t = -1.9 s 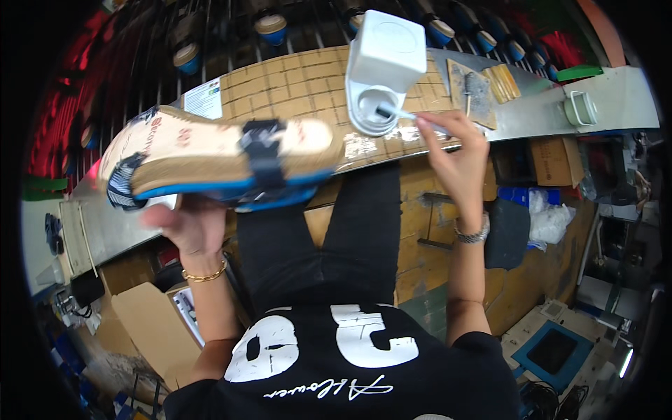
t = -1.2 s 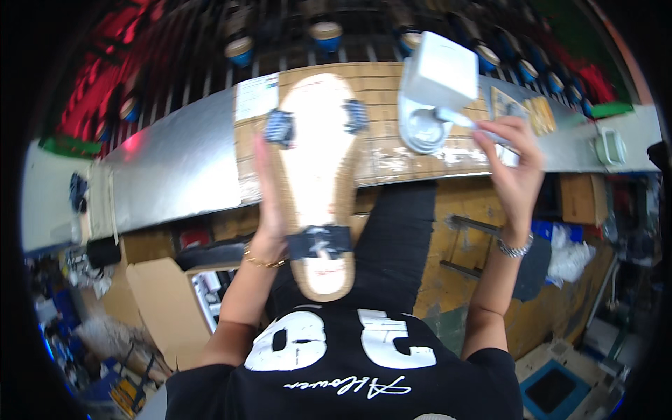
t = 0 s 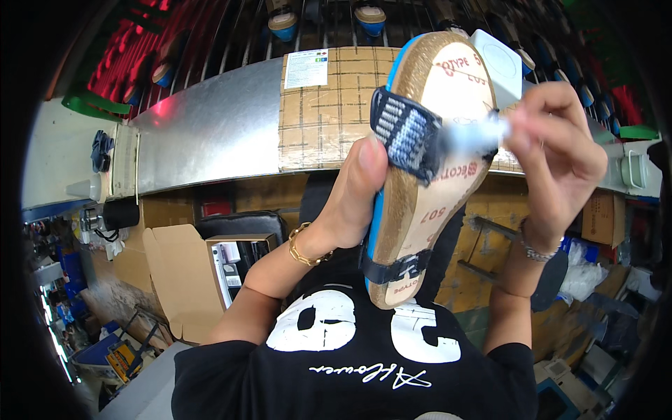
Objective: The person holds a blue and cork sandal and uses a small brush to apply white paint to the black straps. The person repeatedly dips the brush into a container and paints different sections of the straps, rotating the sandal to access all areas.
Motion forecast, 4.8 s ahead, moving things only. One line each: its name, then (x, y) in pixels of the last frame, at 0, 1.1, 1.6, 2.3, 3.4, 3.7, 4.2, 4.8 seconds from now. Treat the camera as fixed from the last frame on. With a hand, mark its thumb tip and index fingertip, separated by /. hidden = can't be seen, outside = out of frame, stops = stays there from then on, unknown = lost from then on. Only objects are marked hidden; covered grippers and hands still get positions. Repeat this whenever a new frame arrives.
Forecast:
small white brush with black bristles: (485, 132) (460, 140) (444, 200) (439, 234) (420, 236) (426, 257) (425, 224) (439, 178)
cork sandal on blue last: (428, 170) (419, 164) (402, 164) (394, 160) (353, 135) (369, 149) (373, 164) (387, 156)
left hand: (345, 122)/(436, 126) (339, 72)/(438, 86) (316, 61)/(425, 72) (301, 56)/(409, 59) (237, 75)/(331, 44) (256, 54)/(365, 39) (272, 48)/(389, 45) (281, 50)/(393, 45)
right hand: (499, 133)/(502, 111) (481, 140)/(482, 122) (467, 199)/(465, 174) (459, 236)/(457, 206) (445, 241)/(434, 223) (440, 243)/(435, 228) (445, 236)/(444, 217) (451, 182)/(455, 158)

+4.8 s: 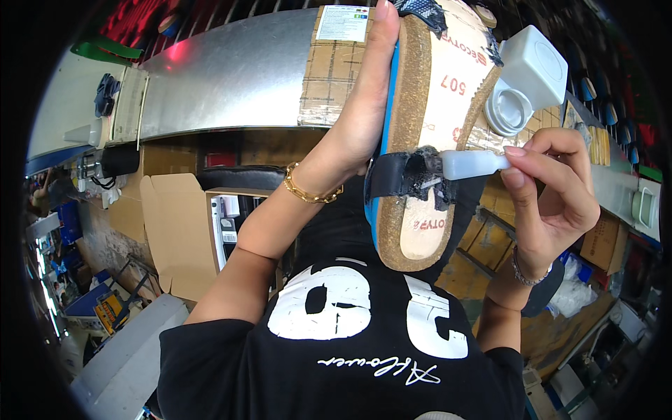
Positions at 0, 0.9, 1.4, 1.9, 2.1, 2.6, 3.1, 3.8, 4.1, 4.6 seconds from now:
small white brush with black bristles: (485, 162) (476, 204) (504, 170) (510, 77) (517, 92) (491, 118) (540, 134) (525, 130) (523, 123) (542, 123)
cork sandal on blue last: (433, 126) (438, 133) (419, 106) (250, 51) outside (201, 4) stops
cork sandal on blue last: outside outside outside outside outside outside outside (285, 31) (289, 58) (385, 144)
left hand: outside/(456, 13) outside/(455, 16) outside/(441, 15) (210, 32)/(256, 16) (184, 2)/outside outside outside (122, 135)/(204, 21) (280, 78)/(258, 12) (419, 130)/(370, 49)
right hand: (495, 169)/(509, 145) (489, 215)/(498, 184) (515, 161)/(519, 137) (511, 89)/(515, 76) (518, 101)/(520, 93) (495, 123)/(494, 111) (544, 148)/(546, 135) (534, 139)/(533, 133) (535, 136)/(537, 128) (548, 135)/(550, 125)

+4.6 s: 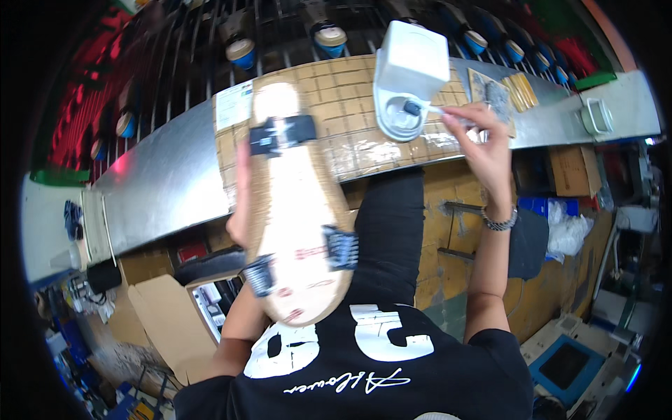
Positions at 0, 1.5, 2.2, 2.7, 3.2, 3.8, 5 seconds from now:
small white brush with black bristles: (436, 110) (403, 177) (370, 132) (388, 205) (371, 266) (342, 197) (324, 273)
cork sandal on blue last: (294, 205) (344, 191) (320, 187) (321, 187) (327, 192) (310, 172) (296, 169)
left hand: (311, 183)/(243, 137) (302, 198)/(271, 140) (288, 198)/(225, 134) (232, 167)/(240, 121) (247, 151)/(223, 106) (288, 143)/(204, 111) (276, 154)/(229, 105)
right hand: (446, 119)/(444, 108) (429, 152)/(409, 134) (412, 150)/(404, 124) (406, 205)/(398, 182) (387, 253)/(387, 236) (374, 202)/(364, 181) (356, 261)/(319, 261)

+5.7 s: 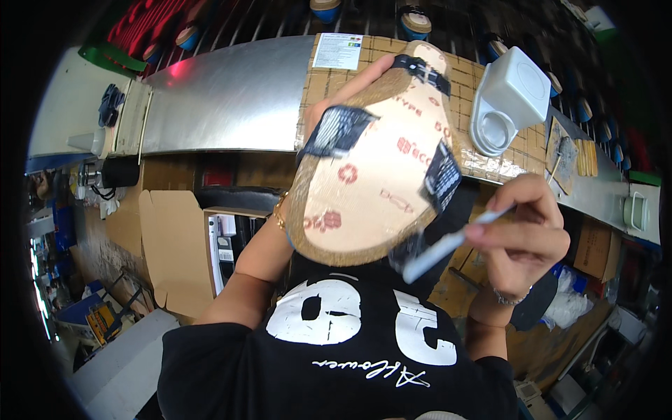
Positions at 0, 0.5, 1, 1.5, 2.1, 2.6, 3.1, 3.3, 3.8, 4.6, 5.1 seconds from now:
small white brush with black bristles: (452, 241) (503, 195) (458, 115) (511, 140) (529, 145) (499, 149) (520, 161) (517, 172) (522, 114) (498, 117) (479, 160)
cork sandal on blue last: (378, 163) (398, 162) (416, 171) (344, 115) (376, 149) (454, 170) (461, 177) (463, 181) (454, 175) (437, 160) (431, 176)
left hand: (391, 114)/(384, 64) (411, 130)/(386, 59) (412, 144)/(398, 75) (256, 82)/(350, 66) (322, 81)/(390, 92) (412, 114)/(465, 137) (423, 136)/(471, 154) (417, 130)/(475, 150) (363, 83)/(469, 120) (362, 69)/(463, 95) (359, 54)/(468, 88)
right hand: (466, 235)/(473, 221) (507, 205)/(514, 180) (496, 136)/(494, 117) (518, 155)/(521, 149) (537, 155)/(539, 147) (513, 164)/(529, 146) (534, 172)/(551, 156) (534, 177)/(549, 162) (532, 154)/(537, 132) (520, 153)/(532, 134) (502, 161)/(507, 145)

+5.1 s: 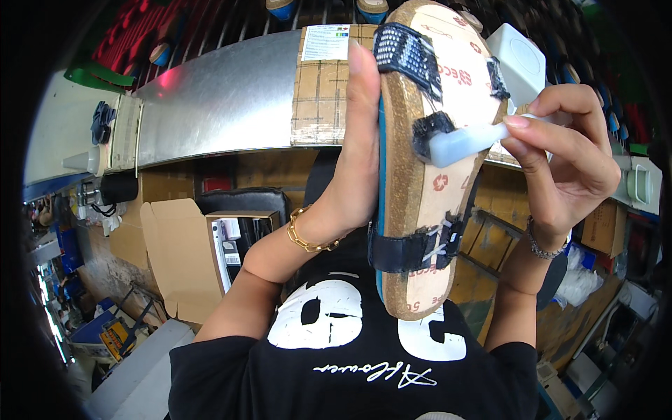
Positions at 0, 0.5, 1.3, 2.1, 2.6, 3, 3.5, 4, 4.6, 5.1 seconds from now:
small white brush with black bristles: (481, 138) (463, 199) (462, 61) (444, 198) (442, 244) (445, 241) (449, 238) (414, 39) (478, 107) (448, 102)
cork sandal on blue last: (433, 157) (406, 152) (396, 149) (350, 101) (379, 120) (395, 135) (394, 136) (351, 112) (192, 24) (189, 30)
cork sandal on blue last: (279, 6) (279, 6) (279, 6) (279, 6) (279, 6) (279, 6) (279, 6) (279, 6) (279, 6) outside
left hand: (344, 36)/(462, 65) (301, 30)/(436, 41) (231, 75)/(359, 19) (222, 64)/(289, 21) (299, 13)/(393, 13) (325, 7)/(421, 20) (324, 16)/(419, 33) (280, 48)/(365, 54) (169, 39)/(204, 37) (280, 2)/outside
right hand: (505, 138)/(509, 120) (486, 201)/(490, 173) (493, 117)/(489, 92) (468, 207)/(464, 190) (466, 231)/(461, 221) (469, 222)/(461, 208) (455, 220)/(457, 201) (445, 65)/(435, 43) (481, 116)/(484, 105) (460, 120)/(452, 106)

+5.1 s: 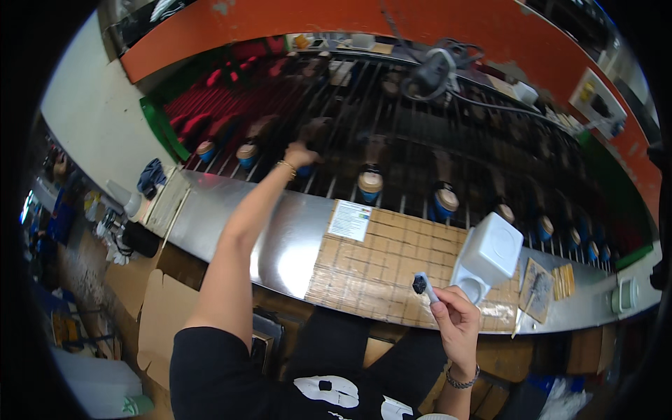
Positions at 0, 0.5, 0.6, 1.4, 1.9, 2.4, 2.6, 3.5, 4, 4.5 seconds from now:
small white brush with black bristles: (429, 291) (481, 294) (480, 294) (496, 294) (472, 308) (475, 330) (473, 339) (466, 318) (447, 363) (421, 390)
cork sandal on blue last: (309, 152) (291, 197) (294, 220) (382, 331) (420, 337) (422, 341) (425, 343) (416, 333) (406, 341) (402, 342)
left hand: (324, 157)/(303, 128) (223, 182)/(288, 171) (238, 207)/(290, 189) (402, 321)/(379, 268) (405, 318)/(410, 289) (397, 338)/(414, 309) (399, 338)/(414, 305) (388, 311)/(389, 269) (336, 258)/(418, 263) (387, 300)/(410, 254)
right hand: (436, 304)/(432, 294) (489, 306)/(491, 298) (488, 306)/(490, 299) (502, 305)/(506, 295) (489, 319)/(494, 308) (488, 335)/(493, 324) (486, 343)/(489, 330) (482, 334)/(487, 322) (460, 362)/(466, 350) (433, 390)/(440, 382)

